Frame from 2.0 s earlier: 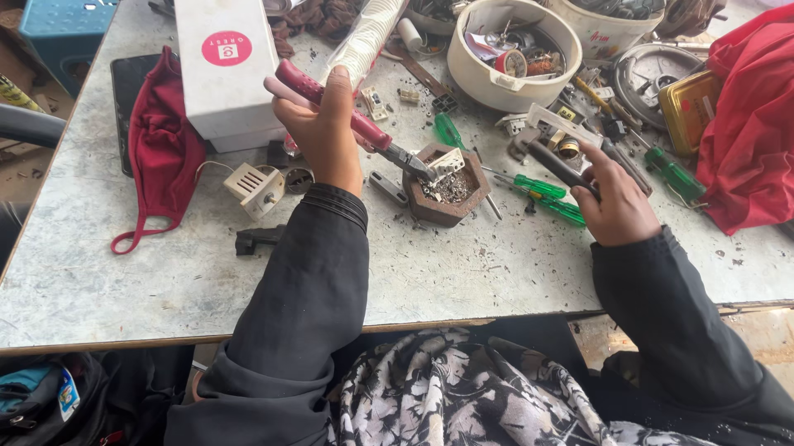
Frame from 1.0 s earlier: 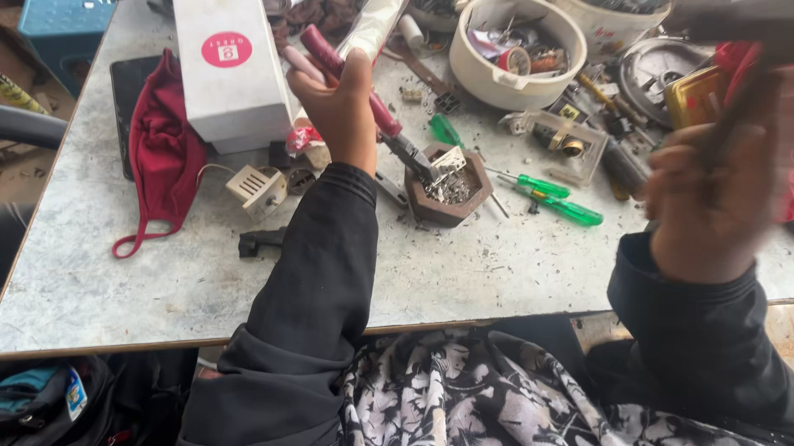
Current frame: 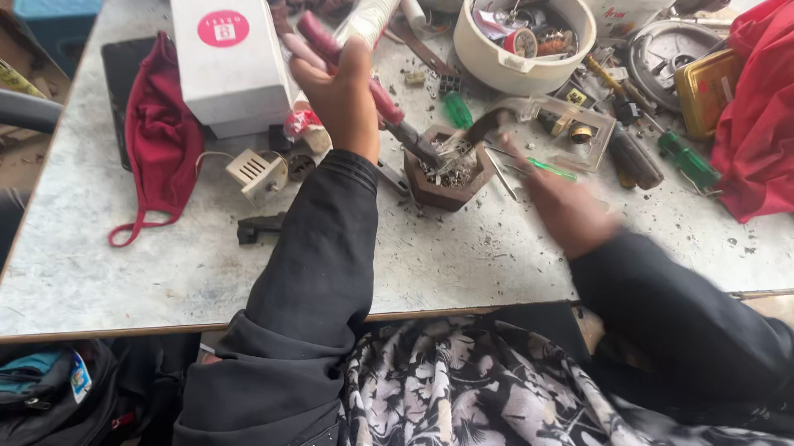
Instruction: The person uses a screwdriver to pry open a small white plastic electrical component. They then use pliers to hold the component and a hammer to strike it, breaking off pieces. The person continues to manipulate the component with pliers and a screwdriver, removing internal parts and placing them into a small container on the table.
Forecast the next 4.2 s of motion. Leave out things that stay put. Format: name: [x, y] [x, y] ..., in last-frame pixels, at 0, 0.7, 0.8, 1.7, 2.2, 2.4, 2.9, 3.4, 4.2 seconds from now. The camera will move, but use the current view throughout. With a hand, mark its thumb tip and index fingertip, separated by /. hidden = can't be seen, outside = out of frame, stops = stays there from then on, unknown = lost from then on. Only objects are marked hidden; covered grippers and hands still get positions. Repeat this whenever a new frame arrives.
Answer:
claw hammer: [519, 155] [659, 137] [683, 134] [581, 132] [593, 136] stops
small white plastic electrical switch: [449, 149] [453, 151] [456, 152] [456, 145] [455, 142] [456, 147] [490, 134] [495, 139] [499, 134]
left hand: [359, 46]/[308, 35] [343, 50]/[301, 44] [343, 48]/[301, 41] [343, 66]/[318, 53] [357, 75]/[313, 34] [369, 74]/[336, 33] [335, 58]/[317, 40] [347, 53]/[331, 21] [347, 75]/[305, 33]
right hand: [539, 184]/[521, 135] [638, 164]/[653, 97] [563, 183]/[562, 125] [574, 157]/[579, 116] [519, 143]/[515, 113] [464, 162]/[458, 129] [495, 151]/[498, 129] [502, 150]/[499, 122] [512, 143]/[511, 122]

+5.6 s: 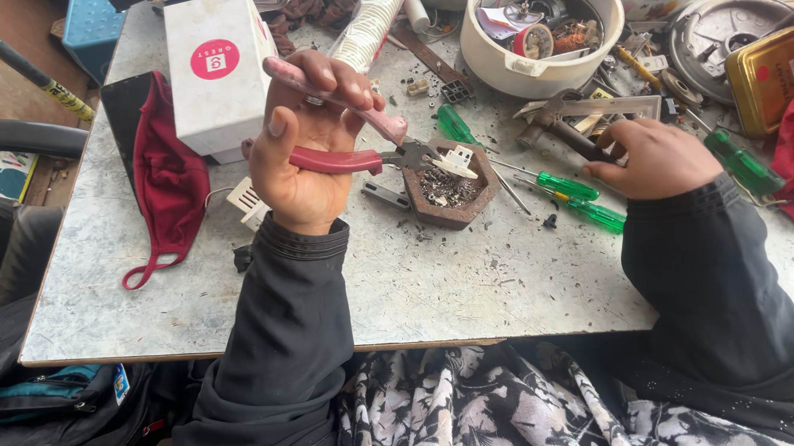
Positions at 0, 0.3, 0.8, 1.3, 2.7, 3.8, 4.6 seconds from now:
pliers with red and pink handles: [370, 141] [374, 150] [356, 163] [352, 166] [396, 101] [400, 92] [393, 107]
claw hammer: [595, 152] [594, 155] [637, 116] [681, 93] [633, 74] [545, 139] [641, 122]
small white plastic electrical switch: [454, 161] [457, 168] [415, 178] [413, 188] [441, 162] [456, 153] [450, 168]
left hand: [277, 119]/[326, 92] [277, 143]/[334, 102] [309, 156]/[350, 111] [310, 126]/[341, 116] outside/[384, 10] [373, 16]/[379, 12] [366, 35]/[375, 31]
right hand: [588, 166]/[608, 143] [599, 176]/[604, 150] [628, 142]/[646, 100] [611, 172]/[646, 85] [643, 149]/[645, 74] [561, 183]/[545, 132] [639, 192]/[662, 119]

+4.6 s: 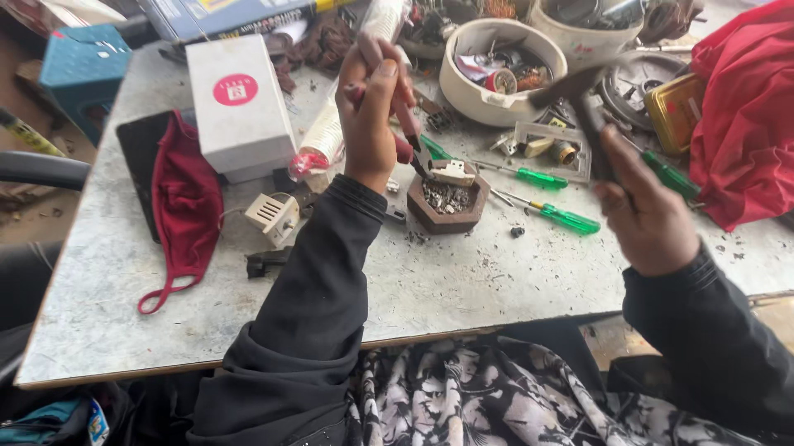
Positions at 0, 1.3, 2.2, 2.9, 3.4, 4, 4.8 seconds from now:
pliers with red and pink handles: [404, 124] [371, 135] [429, 141] [455, 120] [454, 130] [450, 126] [445, 121]
claw hammer: [595, 139] [526, 172] [539, 190] stops
small white plastic electrical switch: [452, 173] [459, 149] [504, 176] [544, 139] [562, 144] [552, 139] [556, 145]
left hand: [386, 67]/[391, 65] [286, 81]/[315, 84] [355, 90]/[381, 77] [423, 104]/[433, 83] [407, 95]/[430, 79] [404, 94]/[424, 78] [409, 101]/[412, 106]
right hand: [600, 194]/[610, 137] [530, 188]/[531, 141] [485, 184]/[469, 158] [525, 144]/[517, 116] [557, 141]/[522, 112] [531, 147]/[517, 130] [519, 154]/[527, 124]

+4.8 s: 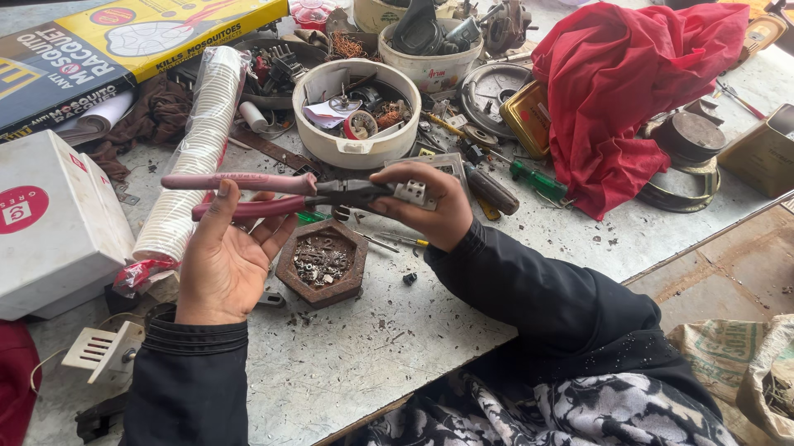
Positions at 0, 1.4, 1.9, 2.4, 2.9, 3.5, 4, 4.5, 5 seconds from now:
pliers with red and pink handles: [283, 195] hidden hidden [249, 229] [231, 223] [224, 216] [255, 227] [270, 240] [255, 256]
small white plastic electrical switch: [411, 193] [379, 227] [377, 240] [351, 234] hidden hidden hidden hidden [348, 223]
right hand: [377, 209]/[374, 177] [364, 242]/[350, 213] [355, 272]/[347, 212] [350, 248]/[341, 213] [324, 247]/[311, 209] [326, 241]/[317, 200] [347, 229]/[335, 196] [349, 243]/[338, 213] [356, 240]/[348, 197]

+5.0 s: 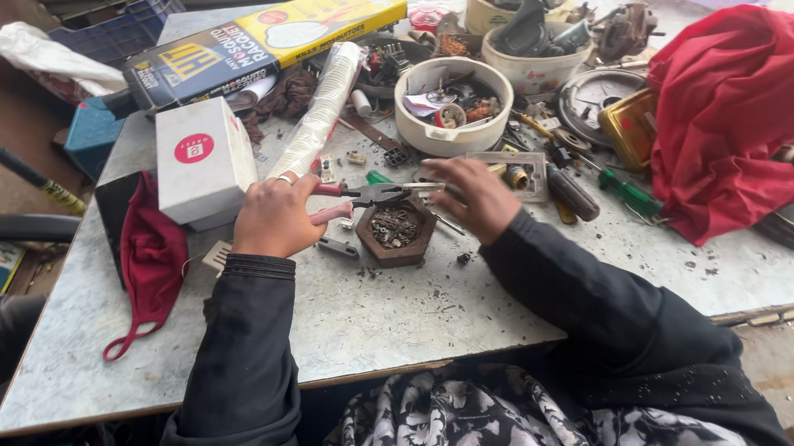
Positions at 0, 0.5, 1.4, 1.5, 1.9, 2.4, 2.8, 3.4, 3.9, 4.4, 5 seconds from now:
pliers with red and pink handles: [345, 201] [335, 199] [326, 193] [324, 190] [328, 189] [323, 197] [314, 199] [308, 202] [316, 203] [325, 204] [319, 201]
claw hammer: [518, 197] [490, 195] [498, 171] [522, 182] [688, 273] [568, 179] [492, 212] [494, 186] [448, 201] [523, 180] [506, 201]
small white plastic electrical switch: [424, 187] [416, 186] [404, 185] [402, 185] [405, 186] [397, 196] [387, 195] [382, 194] [400, 197] [413, 199] [412, 194]
left hand: [345, 210]/[316, 185] [326, 213]/[305, 185] [297, 199]/[290, 174] [296, 195]/[288, 169] [295, 191]/[288, 168] [286, 183]/[293, 168] [275, 188]/[285, 177] [267, 194]/[278, 186] [281, 191]/[287, 182] [295, 207]/[290, 179] [304, 208]/[299, 200]
right hand: [429, 202]/[428, 165] [481, 196]/[492, 184] [514, 197]/[517, 165] [529, 227]/[525, 184] [655, 291]/[752, 239] [534, 236]/[593, 170] [521, 270]/[516, 210] [527, 256]/[513, 188] [469, 248]/[462, 181] [532, 223]/[531, 189] [595, 150]/[594, 112]

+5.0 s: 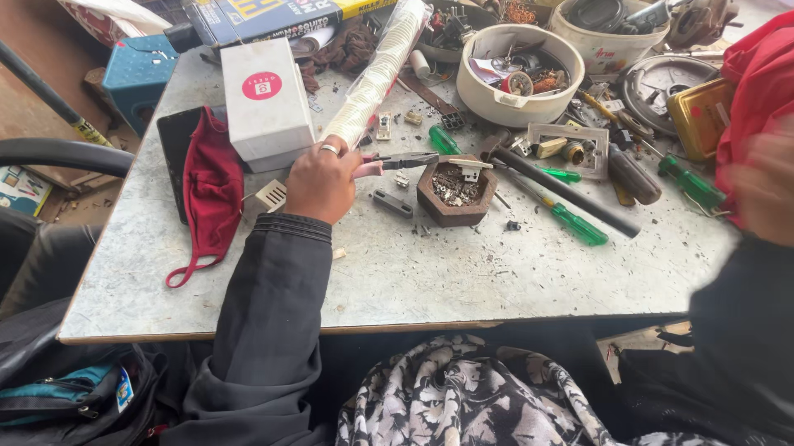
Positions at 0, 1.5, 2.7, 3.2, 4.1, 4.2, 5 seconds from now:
pliers with red and pink handles: [375, 164] [392, 174] [392, 162] [387, 160] [381, 154] [379, 158] [384, 176]
claw hammer: [556, 187] [556, 187] [544, 175] [574, 159] [687, 87] [666, 115] [605, 176]
small white plastic electrical switch: [468, 167] [457, 169] [462, 151] [454, 143] [447, 135] [446, 140] [456, 171]
left hand: [359, 169]/[356, 160] [389, 184]/[382, 142] [385, 170]/[368, 136] [396, 173]/[367, 149] [390, 169]/[361, 145] [388, 172]/[360, 144] [391, 189]/[371, 156]
right hand: [680, 134]/[684, 95] [473, 173]/[464, 165] [544, 188]/[550, 169] [562, 184]/[568, 146] [658, 140]/[698, 79] [653, 158]/[688, 94] [610, 200]/[612, 166]

